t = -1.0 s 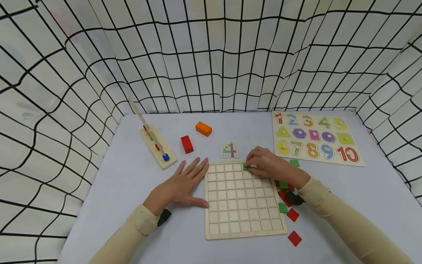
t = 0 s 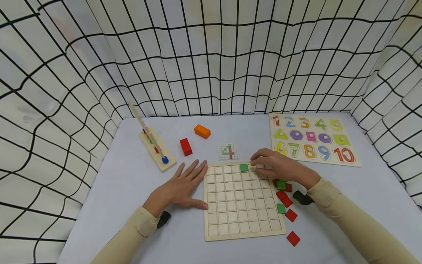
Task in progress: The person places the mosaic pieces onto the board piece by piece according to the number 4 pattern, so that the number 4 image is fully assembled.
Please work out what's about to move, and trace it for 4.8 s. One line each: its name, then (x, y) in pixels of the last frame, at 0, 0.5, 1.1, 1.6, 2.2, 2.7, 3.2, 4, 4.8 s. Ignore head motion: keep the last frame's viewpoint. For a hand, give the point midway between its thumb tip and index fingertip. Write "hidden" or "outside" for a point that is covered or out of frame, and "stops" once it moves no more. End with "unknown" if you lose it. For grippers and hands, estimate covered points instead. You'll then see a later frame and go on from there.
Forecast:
green square tile: (292, 164) (292, 164) (292, 164) (293, 166) (285, 166) (271, 167) (250, 173) (237, 178) (238, 177)
right hand: (245, 170) (258, 169) (273, 170) (281, 170) (274, 170) (263, 171) (241, 175) (230, 181) (236, 179)

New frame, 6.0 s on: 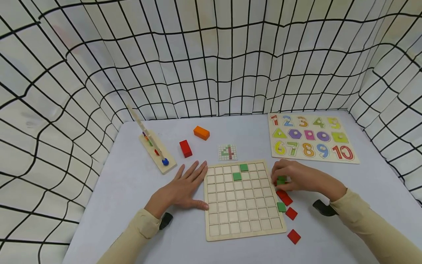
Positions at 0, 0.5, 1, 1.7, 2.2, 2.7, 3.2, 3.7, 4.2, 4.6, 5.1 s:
light green square tile: (281, 183) (282, 183) (275, 178) (251, 175) (240, 181) (232, 185) stops
right hand: (266, 187) (269, 186) (263, 182) (240, 179) (229, 185) (221, 188) (220, 190) (225, 189) (238, 183) (254, 179) (270, 179)

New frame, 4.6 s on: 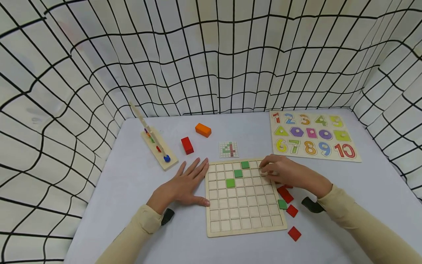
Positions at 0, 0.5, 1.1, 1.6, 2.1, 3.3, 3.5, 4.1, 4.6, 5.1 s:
light green square tile: (283, 172) (283, 172) (280, 170) (264, 171) (247, 179) (222, 193) stops
right hand: (255, 177) (271, 177) (268, 176) (252, 176) (236, 184) (214, 197) (216, 198) (232, 191) (252, 185) (269, 201)

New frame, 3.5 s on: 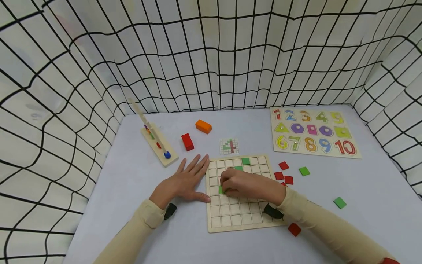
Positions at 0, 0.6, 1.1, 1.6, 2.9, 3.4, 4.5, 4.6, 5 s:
green square tile: (282, 201) (282, 201) (282, 201) (282, 201) (262, 198) (238, 195) (224, 199) stops
right hand: (217, 194) (232, 187) (252, 181) (270, 197) (250, 202) (226, 200) (216, 203) (217, 204) (232, 200)

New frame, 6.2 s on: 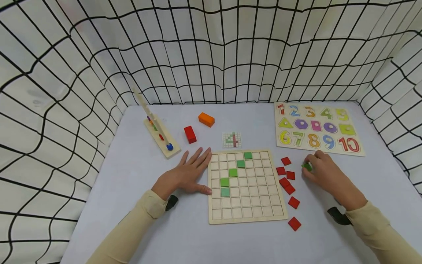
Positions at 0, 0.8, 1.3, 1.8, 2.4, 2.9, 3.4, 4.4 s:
light green square tile: (307, 167) (301, 163) (278, 169) (260, 176) (241, 186) (235, 192) stops
right hand: (294, 167) (286, 166) (265, 173) (249, 179) (231, 189) (225, 195) (226, 195) (265, 191)

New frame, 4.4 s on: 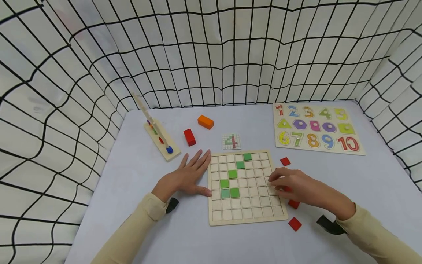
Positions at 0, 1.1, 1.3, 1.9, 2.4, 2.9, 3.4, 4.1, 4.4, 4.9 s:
green square tile: (340, 199) (340, 199) (340, 199) (341, 200) (328, 200) (306, 195) (286, 195) (267, 193) (256, 193) (246, 192)
right hand: (264, 192) (313, 205) (321, 206) (329, 202) (315, 203) (295, 198) (277, 197) (259, 195) (248, 195) (236, 197)

